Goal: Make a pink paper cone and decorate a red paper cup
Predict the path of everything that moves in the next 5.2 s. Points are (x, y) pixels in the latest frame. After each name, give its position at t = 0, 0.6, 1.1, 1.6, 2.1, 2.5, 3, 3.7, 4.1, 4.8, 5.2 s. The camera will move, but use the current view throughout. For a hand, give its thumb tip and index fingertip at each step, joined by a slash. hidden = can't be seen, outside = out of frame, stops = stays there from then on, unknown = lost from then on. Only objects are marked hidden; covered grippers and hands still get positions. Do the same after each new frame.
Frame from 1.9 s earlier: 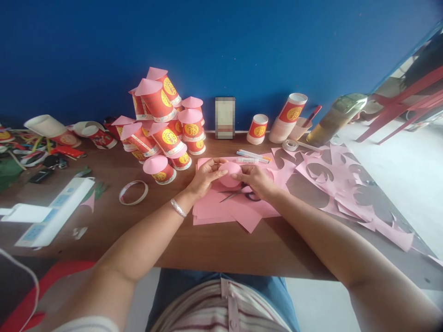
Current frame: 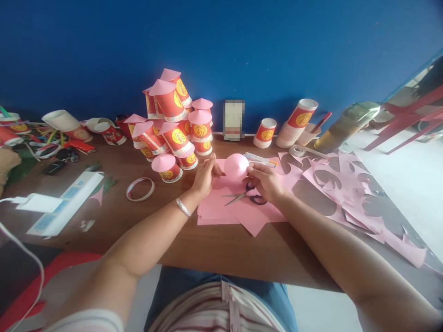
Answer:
pink paper cone: (236, 167) (232, 169) (232, 170) (230, 168) (228, 165) (223, 161) (221, 159) (224, 161) stops
dark-handled scissors: (244, 195) (244, 195) (244, 195) (244, 195) (246, 193) (247, 191) (244, 168) (240, 173) stops
left hand: (215, 153)/(216, 174) (228, 163)/(225, 168) (226, 163)/(230, 163) (227, 165)/(231, 161) (226, 165)/(226, 161) (221, 160)/(221, 154) (218, 158)/(219, 153) (221, 159)/(219, 158) stops
right hand: (246, 166)/(245, 173) (243, 167)/(244, 178) (243, 169)/(244, 176) (244, 170)/(246, 175) (257, 194)/(247, 190) (260, 190)/(249, 188) (243, 172)/(238, 172) (238, 180)/(233, 177) stops

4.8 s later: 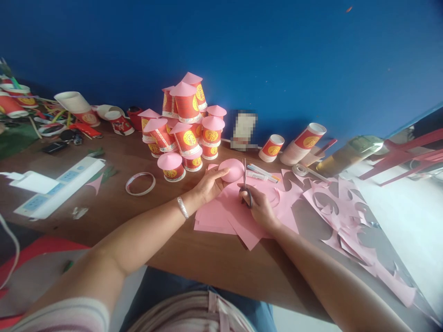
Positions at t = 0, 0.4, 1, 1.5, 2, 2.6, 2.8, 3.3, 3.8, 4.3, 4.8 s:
left hand: (230, 168)/(230, 166) (230, 168)/(229, 166) (229, 168)/(226, 166) (229, 167)/(224, 165) (229, 167)/(225, 165) (227, 165)/(228, 163) (226, 165)/(228, 162) (226, 164)/(227, 162) (225, 164)/(223, 161) (223, 164)/(222, 157) (222, 164)/(222, 155)
right hand: (243, 189)/(237, 187) (243, 189)/(237, 187) (243, 189)/(236, 188) (244, 189)/(237, 190) (245, 189)/(237, 191) (245, 189)/(237, 197) (245, 190)/(239, 199) (244, 190)/(238, 199) (244, 190)/(239, 202) (244, 191)/(237, 200) (244, 191)/(238, 198)

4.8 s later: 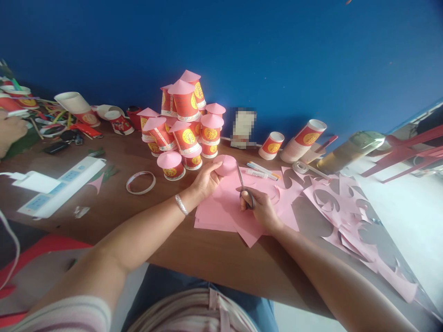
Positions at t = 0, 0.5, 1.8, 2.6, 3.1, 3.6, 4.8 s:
left hand: (222, 162)/(221, 153) (221, 161)/(221, 153) (227, 165)/(228, 165) (228, 165)/(228, 164) (227, 165)/(228, 164) (227, 165)/(228, 163) (224, 164)/(224, 161)
right hand: (243, 188)/(237, 196) (242, 189)/(237, 194) (244, 189)/(236, 192) (244, 188)/(239, 198) (245, 188)/(242, 204) (245, 188)/(242, 202) (244, 188)/(237, 195)

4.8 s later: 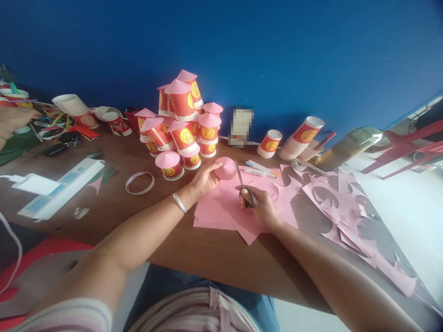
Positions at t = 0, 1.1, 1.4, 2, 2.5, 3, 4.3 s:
pink paper cone: (226, 168) (226, 166) (229, 169) (233, 172) (231, 187) (230, 184) hidden
dark-handled scissors: (242, 184) (252, 180) (253, 193) (242, 190) stops
left hand: (222, 163)/(222, 160) (222, 161)/(223, 160) (224, 164)/(224, 164) (229, 170)/(226, 171) (236, 179)/(230, 179) (230, 175)/(224, 183) unknown
right hand: (242, 187)/(236, 194) (254, 188)/(251, 180) (262, 194)/(256, 194) (244, 179)/(242, 180) (240, 189)/(242, 195) (242, 185)/(239, 190) (244, 174)/(246, 179)

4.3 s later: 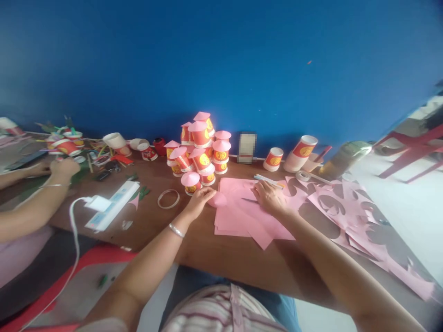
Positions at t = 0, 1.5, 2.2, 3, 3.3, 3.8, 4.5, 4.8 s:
red paper cup with pink cone roof: (192, 183) (192, 183) (194, 183) (171, 177) stops
right hand: (256, 187)/(257, 191) (256, 201)/(253, 204) (256, 202)/(253, 203) (256, 202)/(252, 203) (256, 202)/(252, 204) (255, 201)/(253, 204) (276, 156)/(278, 146) (273, 148)/(276, 140)

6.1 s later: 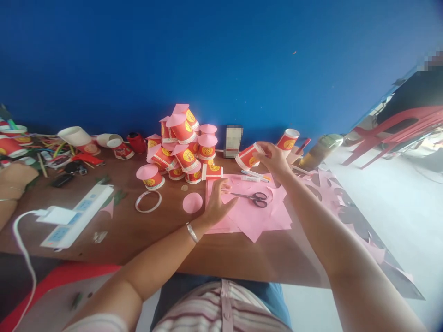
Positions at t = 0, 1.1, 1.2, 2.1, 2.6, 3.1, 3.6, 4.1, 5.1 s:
dark-handled scissors: (252, 197) (252, 197) (252, 197) (246, 191) (264, 181) (261, 182) (269, 199) stops
red paper cup with gold emblem: (249, 157) (255, 142) (262, 140) (255, 153) stops
red paper cup with gold emblem: (213, 172) (236, 200) (235, 201) (225, 188) (220, 185) (227, 188) (234, 194) stops
pink paper sheet: (255, 211) (255, 211) (255, 211) (255, 211) (255, 211) (255, 211) (245, 210) stops
left hand: (237, 198)/(228, 181) (243, 211)/(240, 194) (242, 211)/(241, 195) (235, 192)/(226, 181) (228, 187)/(219, 178) (235, 193)/(228, 182) (240, 203)/(237, 188) (239, 200)/(236, 186) (224, 185)/(228, 176)
right hand: (253, 153)/(254, 145) (258, 150)/(259, 135) (265, 142)/(267, 128) (249, 195)/(245, 195) (269, 184)/(265, 183) (264, 187)/(259, 185) (261, 192)/(257, 186) (260, 181)/(258, 178) (264, 171)/(261, 172)

